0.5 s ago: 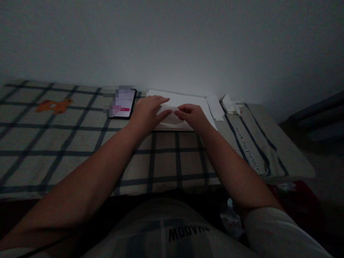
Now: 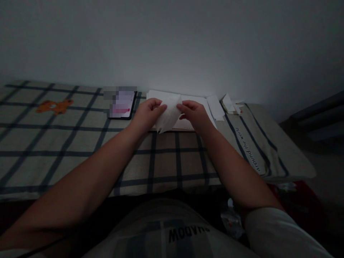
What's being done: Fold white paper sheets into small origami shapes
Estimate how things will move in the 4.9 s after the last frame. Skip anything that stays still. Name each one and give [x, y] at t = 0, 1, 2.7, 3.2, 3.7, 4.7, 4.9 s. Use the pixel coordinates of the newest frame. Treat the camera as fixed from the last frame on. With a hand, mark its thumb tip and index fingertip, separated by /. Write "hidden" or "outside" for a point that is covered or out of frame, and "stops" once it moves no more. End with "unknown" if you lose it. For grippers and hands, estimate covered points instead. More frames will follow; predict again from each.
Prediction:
folded white origami paper: [169, 114] [169, 127] [172, 124] [168, 115] [168, 113] [168, 120] [168, 117]
left hand: [166, 108]/[165, 109] [171, 112]/[168, 116] [173, 118]/[167, 122] [172, 114]/[167, 117] [172, 115]/[167, 116] [173, 117]/[171, 117] [173, 117]/[170, 117]
right hand: [177, 105]/[176, 107] [170, 113]/[172, 113] [176, 103]/[179, 111] [176, 106]/[177, 107] [175, 111]/[177, 109] [182, 116]/[177, 116] [181, 112]/[179, 113]

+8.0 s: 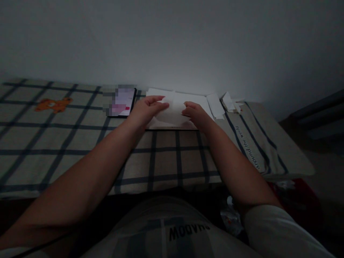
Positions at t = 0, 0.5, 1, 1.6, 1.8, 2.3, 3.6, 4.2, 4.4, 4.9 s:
left hand: [168, 104]/[166, 101] [175, 119]/[169, 120] [169, 110]/[165, 108] [170, 108]/[167, 108] [172, 109]/[169, 107] [170, 112]/[166, 106] [171, 116]/[166, 114] [171, 116]/[166, 113] [169, 113]/[164, 112] [168, 110]/[164, 108]
right hand: [182, 112]/[185, 113] [178, 107]/[181, 110] [175, 107]/[181, 106] [178, 110]/[177, 109] [179, 111]/[176, 111] [177, 107]/[179, 114] [173, 113]/[176, 117] [173, 114]/[172, 116] [175, 112]/[176, 115] [177, 109]/[179, 114]

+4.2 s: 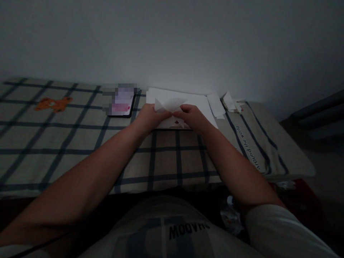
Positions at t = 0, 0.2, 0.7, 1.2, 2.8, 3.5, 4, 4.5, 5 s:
folded white origami paper: [171, 111] [168, 111] [169, 109] [170, 109] [172, 127] [171, 128] [170, 124] [171, 129] [170, 117]
left hand: [171, 115]/[166, 112] [169, 113]/[164, 111] [168, 110]/[164, 108] [165, 104]/[162, 104] [172, 116]/[169, 115] [171, 115]/[170, 116] [168, 111]/[167, 113] [171, 115]/[170, 116] [164, 104]/[163, 107]
right hand: [173, 114]/[172, 115] [175, 111]/[176, 114] [177, 108]/[179, 113] [178, 107]/[183, 110] [174, 114]/[177, 115] [173, 114]/[174, 116] [181, 106]/[182, 108] [174, 115]/[175, 116] [175, 110]/[176, 112]

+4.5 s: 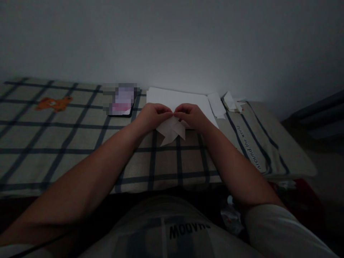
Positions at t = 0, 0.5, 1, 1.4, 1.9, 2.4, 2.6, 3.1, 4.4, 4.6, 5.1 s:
folded white origami paper: [171, 129] [170, 116] [172, 118] [173, 119] [174, 116] [172, 105] [174, 103] [193, 91] [237, 96] [232, 99] [232, 99]
left hand: [172, 115]/[171, 116] [165, 103]/[164, 106] [170, 110]/[165, 113] [171, 112]/[164, 116] [168, 107]/[163, 113] [161, 104]/[158, 98] [163, 106]/[160, 98] [166, 116]/[166, 114] [196, 130]/[198, 127] stops
right hand: [175, 114]/[175, 116] [176, 110]/[177, 112] [177, 108]/[180, 112] [179, 106]/[180, 110] [181, 102]/[185, 109] [182, 105]/[185, 111] [186, 102]/[188, 107] [199, 98]/[201, 98] [238, 106]/[240, 105] [241, 105]/[242, 105] [240, 103]/[243, 101]

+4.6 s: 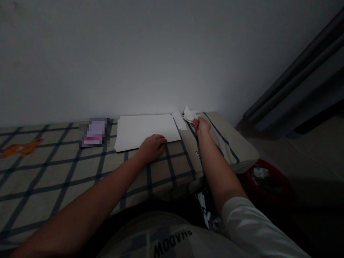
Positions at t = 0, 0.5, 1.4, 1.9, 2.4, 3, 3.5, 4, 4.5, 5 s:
white paper sheet: [147, 130] [147, 130] [147, 130] [147, 130] [147, 130] [147, 130] [142, 129] [139, 127] [136, 126] [134, 130]
left hand: [164, 145]/[167, 142] [164, 145]/[167, 142] [164, 145]/[167, 142] [162, 145]/[167, 141] [142, 146]/[143, 139] [140, 148]/[142, 141] [139, 143]/[141, 142] [127, 130]/[129, 127] [118, 125]/[124, 122] [126, 133]/[126, 125]
right hand: [199, 118]/[199, 118] [196, 117]/[198, 115] [187, 120]/[190, 118] [176, 117]/[175, 111] [145, 140]/[145, 134] [150, 149]/[145, 138] [148, 145]/[145, 139] [152, 129]/[149, 130] [150, 134]/[146, 134] [146, 136]/[146, 136]

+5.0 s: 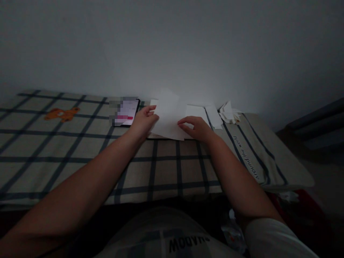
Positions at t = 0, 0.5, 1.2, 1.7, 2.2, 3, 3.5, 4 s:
white paper sheet: [169, 116] [171, 119] [166, 113] [169, 110] [171, 111] [172, 107] [170, 109] [169, 109]
left hand: [159, 118]/[159, 108] [167, 124]/[165, 111] [162, 118]/[161, 108] [160, 114]/[161, 108] [158, 106]/[159, 104] [166, 116]/[164, 109] [166, 113]/[164, 111] [166, 112]/[164, 112]
right hand: [179, 126]/[177, 126] [173, 142]/[168, 121] [175, 130]/[170, 128] [179, 119]/[180, 123] [182, 116]/[184, 118] [182, 116]/[188, 109] [179, 117]/[183, 122] [180, 116]/[181, 121]

